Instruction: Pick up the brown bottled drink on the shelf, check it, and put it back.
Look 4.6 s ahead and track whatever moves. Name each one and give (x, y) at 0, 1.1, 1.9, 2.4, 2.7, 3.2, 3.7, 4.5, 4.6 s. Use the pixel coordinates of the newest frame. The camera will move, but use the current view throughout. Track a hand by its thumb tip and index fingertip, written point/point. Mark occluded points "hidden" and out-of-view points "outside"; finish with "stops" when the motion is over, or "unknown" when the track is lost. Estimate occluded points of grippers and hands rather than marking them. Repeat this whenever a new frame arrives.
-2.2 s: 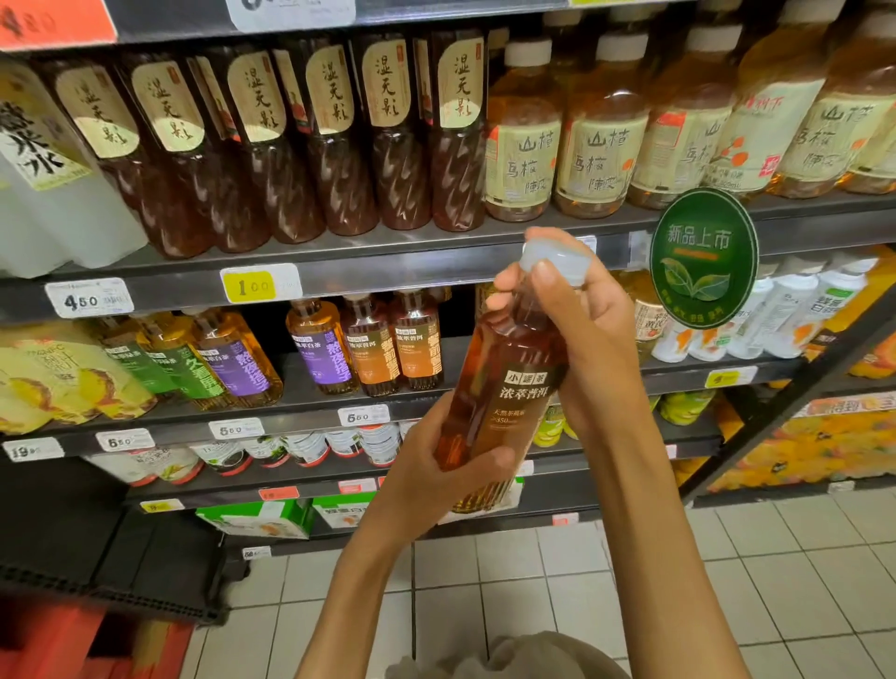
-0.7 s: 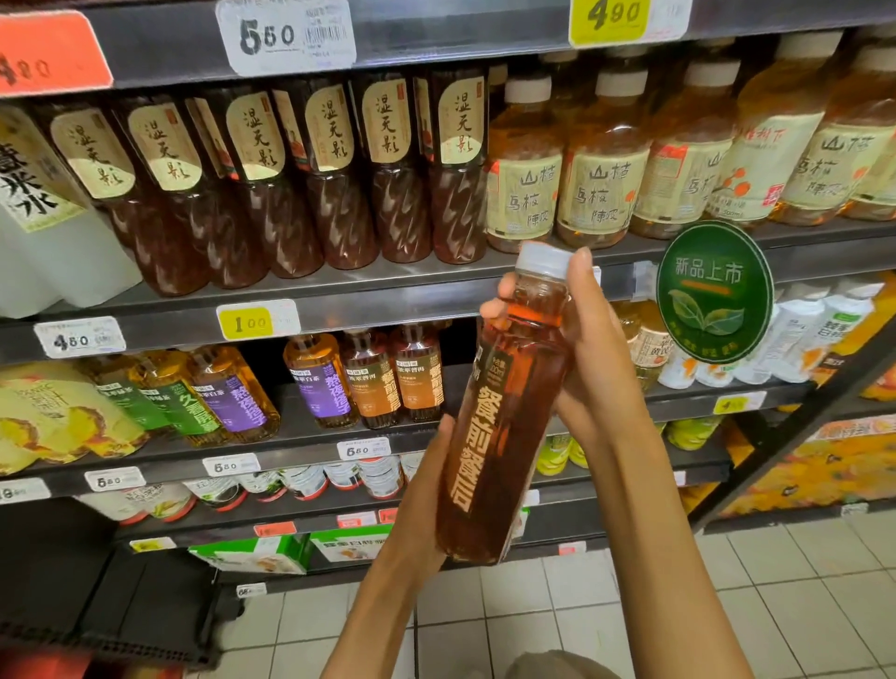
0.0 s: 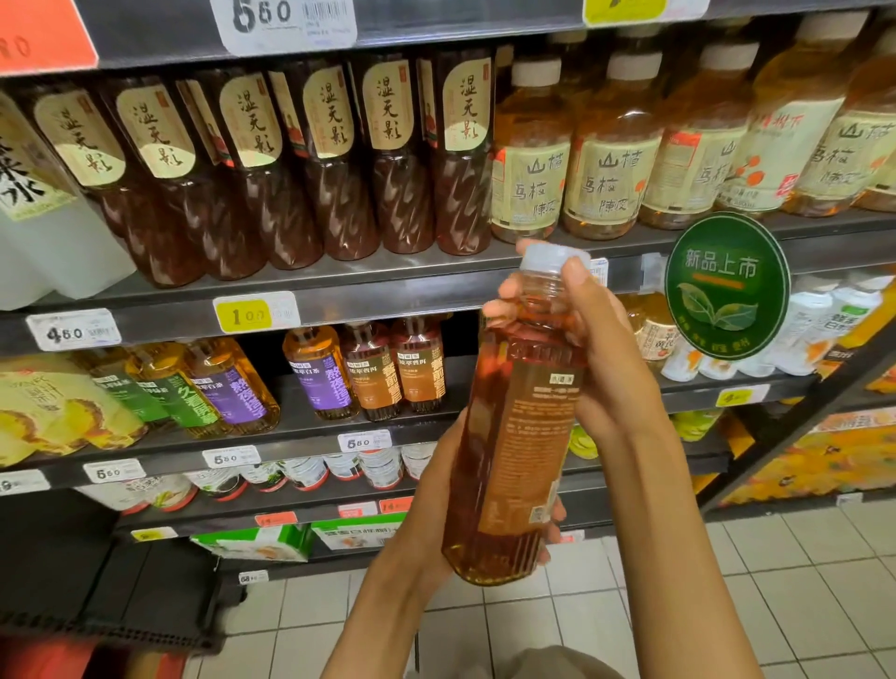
brown tea bottle with white cap: (518, 417) (525, 411) (531, 425) (533, 420) (531, 424) (534, 419) (526, 409) (532, 403) (535, 403)
left hand: (486, 413)/(565, 455) (481, 412)/(514, 430) (496, 446)/(553, 458) (516, 444)/(524, 438) (504, 432)/(549, 440) (510, 443)/(550, 441) (488, 430)/(515, 434) (487, 464)/(525, 431) (505, 466)/(535, 437)
right hand: (549, 255)/(510, 249) (590, 263)/(521, 292) (599, 265)/(514, 292) (538, 298)/(520, 311) (565, 290)/(520, 289) (573, 291)/(526, 291) (547, 292)/(521, 304) (589, 274)/(528, 272) (593, 270)/(526, 264)

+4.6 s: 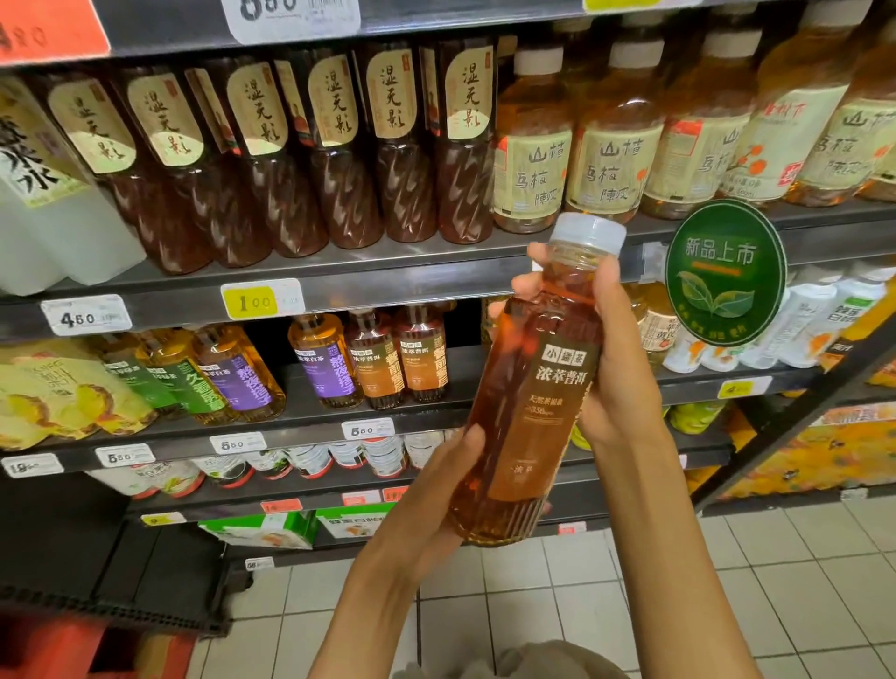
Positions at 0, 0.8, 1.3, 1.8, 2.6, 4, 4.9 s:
brown tea bottle with white cap: (532, 385) (535, 347) (528, 396) (510, 417) (514, 416) (539, 397) (526, 375)
left hand: (501, 443)/(533, 421) (529, 447)/(477, 355) (498, 454)/(536, 433) (475, 405)/(525, 421) (470, 405)/(533, 428) (511, 414)/(547, 421) (487, 394)/(527, 400)
right hand: (589, 255)/(525, 250) (568, 313)/(540, 239) (562, 249)/(514, 262) (540, 269)/(503, 287) (536, 262)/(510, 290) (572, 276)/(508, 260) (535, 271)/(517, 296)

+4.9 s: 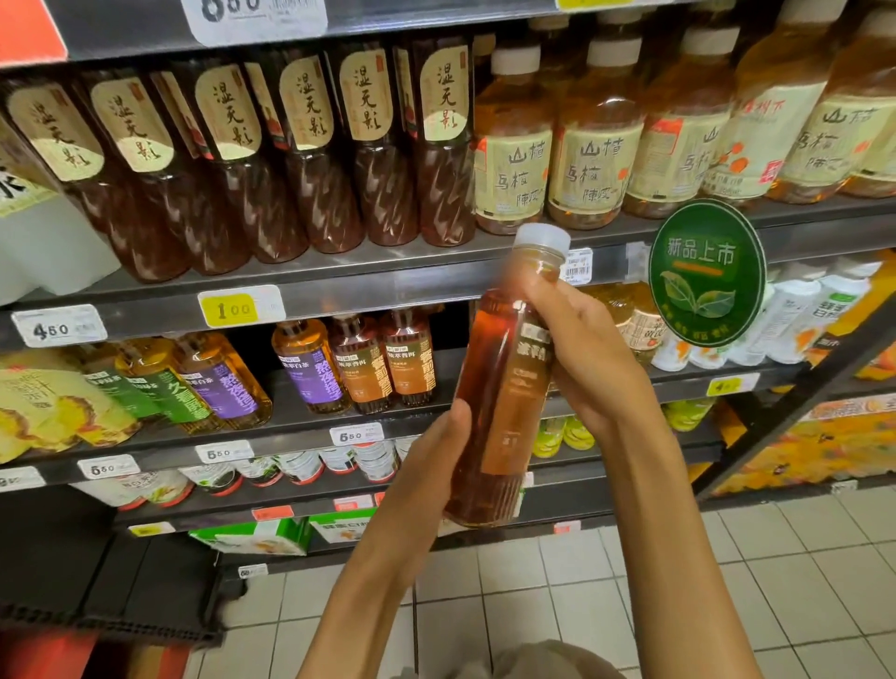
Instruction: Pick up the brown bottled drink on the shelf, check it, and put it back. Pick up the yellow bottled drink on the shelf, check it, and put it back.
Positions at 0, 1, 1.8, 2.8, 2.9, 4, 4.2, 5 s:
brown tea bottle with white cap: (505, 381) (492, 400) (460, 351) stops
yellow pear drink bottle with yellow cap: hidden (504, 316) (504, 316) (504, 316) (498, 326) (517, 382) (512, 372) (527, 377)
left hand: (466, 401)/(511, 404) (511, 454)/(490, 411) (453, 397)/(449, 394) (457, 399)/(448, 390) (460, 407)/(445, 397) (503, 445)/(479, 413) (474, 391)/(497, 389) (464, 385)/(525, 375)
right hand: (514, 274)/(496, 300) (452, 361)/(478, 337) (444, 330)/(456, 315) (469, 319)/(496, 324) (495, 309)/(518, 317) (531, 303)/(533, 299) (565, 267)/(539, 268) (604, 225)/(539, 234)

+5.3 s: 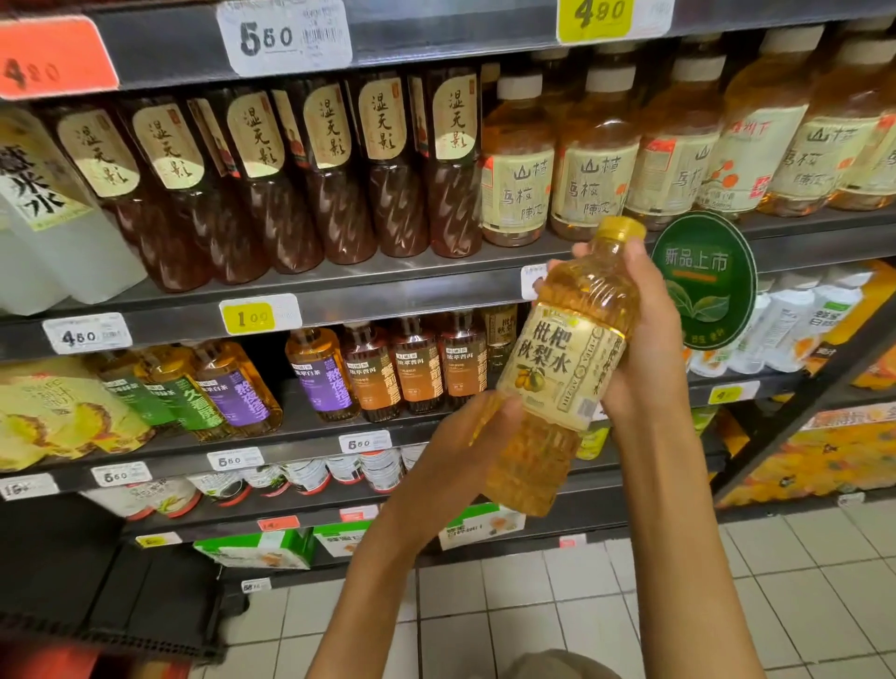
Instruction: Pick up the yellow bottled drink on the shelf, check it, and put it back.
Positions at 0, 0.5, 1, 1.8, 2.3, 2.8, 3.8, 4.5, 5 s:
yellow pear drink bottle with yellow cap: (563, 367) (560, 384) (529, 395) (529, 405) (529, 392) (535, 395) (527, 359) (514, 388) (519, 399)
left hand: (518, 395)/(548, 399) (490, 387)/(557, 391) (466, 384)/(547, 413) (481, 387)/(540, 415) (489, 385)/(572, 419) (512, 412)/(559, 414) (541, 445)/(490, 353) (547, 475)/(520, 409) (475, 402)/(531, 399)
right hand: (619, 243)/(570, 254) (605, 235)/(545, 255) (580, 230)/(512, 256) (581, 249)/(534, 282) (545, 281)/(517, 294) (553, 308)/(545, 318) (499, 353)/(495, 293) (526, 283)/(497, 261) (541, 269)/(508, 266)

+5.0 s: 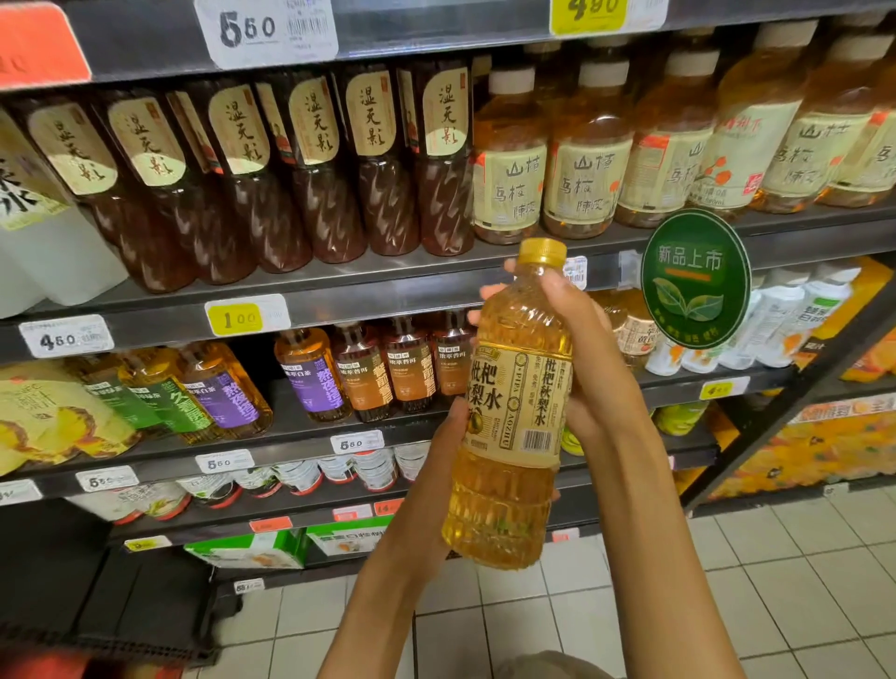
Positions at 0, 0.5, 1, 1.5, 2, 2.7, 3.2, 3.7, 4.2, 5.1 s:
yellow pear drink bottle with yellow cap: (514, 406) (526, 405) (525, 412) (525, 417) (501, 405) (515, 413) (517, 425) (526, 438) (549, 341) (530, 332)
left hand: (469, 405)/(525, 400) (473, 390)/(558, 418) (470, 400)/(541, 414) (468, 414)/(516, 408) (446, 397)/(507, 411) (484, 403)/(539, 429) (544, 493)/(535, 440) (547, 510)/(522, 442) (548, 404)/(516, 375) (514, 392)/(492, 391)
right hand: (536, 269)/(502, 265) (550, 255)/(501, 275) (537, 267)/(498, 302) (537, 274)/(506, 312) (517, 271)/(483, 290) (512, 318)/(520, 337) (514, 331)/(497, 329) (513, 382)/(509, 371) (514, 356)/(512, 332) (506, 341)/(521, 314)

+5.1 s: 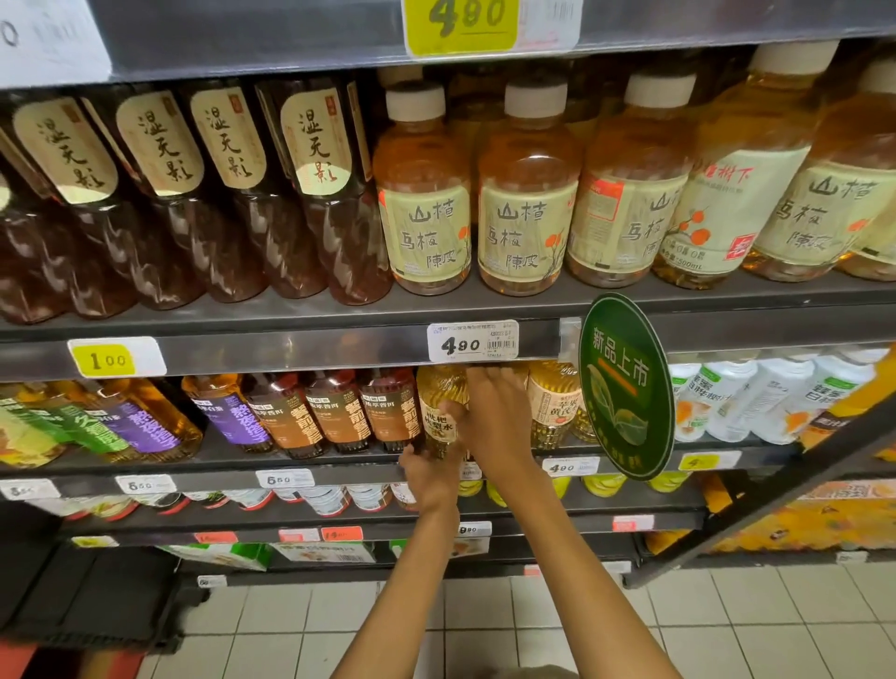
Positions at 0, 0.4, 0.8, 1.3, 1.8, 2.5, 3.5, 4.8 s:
yellow pear drink bottle with yellow cap: (497, 383) (497, 383) (486, 405) (494, 418) (458, 479) (450, 495) (455, 465) (440, 465)
left hand: (455, 447)/(434, 439) (456, 438)/(434, 426) (476, 467)/(479, 444) (499, 470)/(474, 443) (481, 503)/(468, 471) (395, 508)/(472, 484) (380, 544)/(450, 460) (409, 455)/(480, 514)
right hand: (439, 395)/(464, 364) (431, 381)/(456, 379) (481, 362)/(491, 377) (476, 402)/(488, 378) (468, 371)/(471, 356) (519, 307)/(461, 305) (498, 282)/(469, 298) (484, 305)/(425, 333)

